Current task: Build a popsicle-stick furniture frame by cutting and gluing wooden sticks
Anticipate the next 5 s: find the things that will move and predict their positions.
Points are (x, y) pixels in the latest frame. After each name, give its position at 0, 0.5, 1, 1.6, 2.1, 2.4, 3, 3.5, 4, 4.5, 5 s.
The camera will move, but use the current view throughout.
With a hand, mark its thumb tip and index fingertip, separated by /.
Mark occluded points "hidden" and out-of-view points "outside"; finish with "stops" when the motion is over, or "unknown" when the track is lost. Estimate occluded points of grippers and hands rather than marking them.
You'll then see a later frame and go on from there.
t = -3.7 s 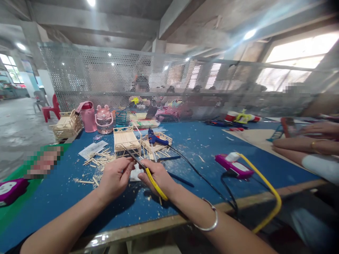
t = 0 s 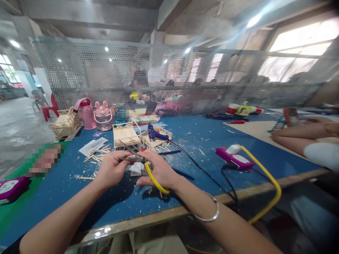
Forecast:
scissors with yellow and red handles: (147, 167) (147, 167) (147, 166) (156, 153) (203, 170) (190, 167) hidden hidden hidden hidden hidden
short wooden stick piece: (129, 159) (130, 158) (130, 158) (132, 150) (133, 151) (133, 152) (131, 150) (132, 150) (136, 138) hidden hidden
left hand: (130, 159)/(138, 161) (131, 159)/(139, 161) (131, 158)/(136, 162) (135, 151)/(134, 151) (136, 153)/(135, 158) (134, 154)/(135, 159) (134, 150)/(134, 158) (134, 150)/(134, 159) (124, 144)/(119, 130) (133, 142)/(133, 126) (136, 141)/(137, 127)
right hand: (136, 187)/(135, 156) (135, 188)/(136, 157) (135, 181)/(137, 160) (143, 156)/(145, 148) (198, 177)/(196, 165) (194, 171)/(187, 164) (131, 150)/(132, 152) (132, 149)/(133, 152) (136, 137)/(138, 139) stops

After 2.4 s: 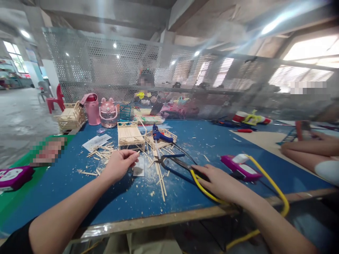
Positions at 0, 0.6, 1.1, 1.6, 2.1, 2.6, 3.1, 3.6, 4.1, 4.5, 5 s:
scissors with yellow and red handles: (194, 172) hidden hidden hidden hidden hidden (188, 166) (191, 169) (190, 166) hidden hidden
short wooden stick piece: (138, 152) (137, 150) (138, 150) (141, 137) hidden hidden hidden hidden hidden hidden hidden
left hand: (139, 154)/(139, 159) (140, 150)/(139, 158) (139, 150)/(139, 159) (129, 143)/(126, 129) (137, 141)/(138, 125) (140, 141)/(143, 127) (141, 140)/(144, 126) (140, 139)/(141, 126) (140, 139)/(140, 127) (141, 139)/(140, 127) (142, 139)/(139, 121)
right hand: (199, 177)/(191, 169) (136, 150)/(137, 152) (138, 149)/(139, 152) (142, 137)/(143, 139) (144, 135)/(143, 138) (143, 136)/(142, 138) (152, 139)/(153, 138) (195, 177)/(190, 170) (192, 163)/(191, 162) (152, 138)/(147, 130) (141, 138)/(141, 138)

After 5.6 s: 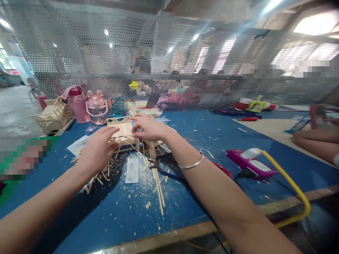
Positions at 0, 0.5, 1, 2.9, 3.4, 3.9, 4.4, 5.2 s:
scissors with yellow and red handles: hidden hidden hidden (188, 169) (188, 169) (188, 169) (212, 184) (179, 170)
blue hot glue gun: hidden hidden hidden hidden (166, 114) (173, 119) (220, 98) (172, 119)
left hand: (117, 143)/(120, 130) (115, 154)/(117, 144) (133, 141)/(130, 138) (107, 150)/(109, 166) (105, 146)/(99, 153) (111, 153)/(105, 159) (220, 201)/(207, 188) (165, 187)/(159, 181)

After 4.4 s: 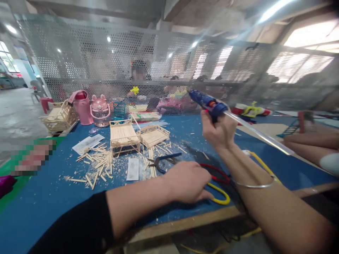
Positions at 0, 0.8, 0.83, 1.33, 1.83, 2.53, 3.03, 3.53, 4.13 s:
scissors with yellow and red handles: (204, 180) (177, 170) stops
blue hot glue gun: (209, 105) (168, 123) (166, 124) (158, 136) (168, 143) (165, 149) (163, 148) (170, 146) (170, 147)
wooden stick bed frame: (124, 136) (124, 136) (124, 136) (125, 135) (127, 143) (126, 144) stops
dark blue-handled pincers: (165, 163) (164, 170) (155, 161) stops
left hand: (211, 196)/(200, 185) (162, 181)/(157, 177) (150, 169)/(145, 168) (115, 143)/(107, 145) (114, 156)/(102, 159) (112, 158)/(103, 161) (113, 156)/(101, 160) (113, 152)/(96, 157) (113, 151)/(96, 156)
right hand: (204, 110)/(205, 101) (169, 127)/(169, 139) (167, 128)/(166, 140) (160, 139)/(161, 150) (167, 148)/(159, 148) (164, 154)/(162, 162) (163, 152)/(159, 157) (168, 154)/(161, 146) (167, 153)/(160, 144)

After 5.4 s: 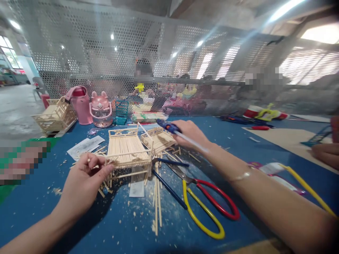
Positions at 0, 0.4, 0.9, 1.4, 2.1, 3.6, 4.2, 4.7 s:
blue hot glue gun: (169, 128) (158, 135) stops
left hand: (113, 164)/(93, 170) (99, 166)/(90, 169) (145, 190)/(144, 213) (122, 167)/(117, 152) (122, 174)/(121, 170) (123, 174)/(122, 171) (122, 174)/(122, 170) (115, 161)/(116, 154)
right hand: (174, 134)/(168, 127) (171, 134)/(163, 120) (140, 191)/(132, 193) (150, 166)/(148, 167) (146, 164)/(143, 165) (143, 164)/(141, 165) (145, 165)/(142, 164) (146, 154)/(145, 154)

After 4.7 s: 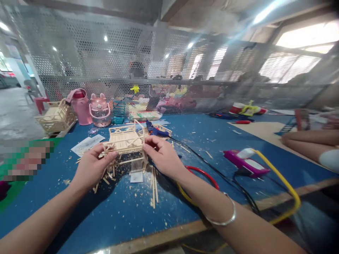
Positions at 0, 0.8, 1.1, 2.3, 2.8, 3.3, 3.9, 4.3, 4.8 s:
wooden stick bed frame: (127, 143) (122, 146) (120, 148) (119, 148) (122, 147) (120, 147) (119, 147) (119, 147) (121, 146)
left hand: (119, 152)/(118, 147) (118, 152)/(120, 152) (120, 155)/(122, 154) (119, 156)/(122, 155) (115, 149)/(118, 150) (117, 149)/(120, 149) (117, 149)/(121, 149) (117, 149)/(121, 149) (115, 146)/(118, 147)
right hand: (144, 144)/(143, 145) (134, 142)/(130, 137) (129, 148)/(127, 145) (128, 149)/(125, 150) (139, 145)/(134, 134) (128, 142)/(122, 144) (124, 143)/(122, 145) (124, 143)/(124, 144) (135, 140)/(132, 139)

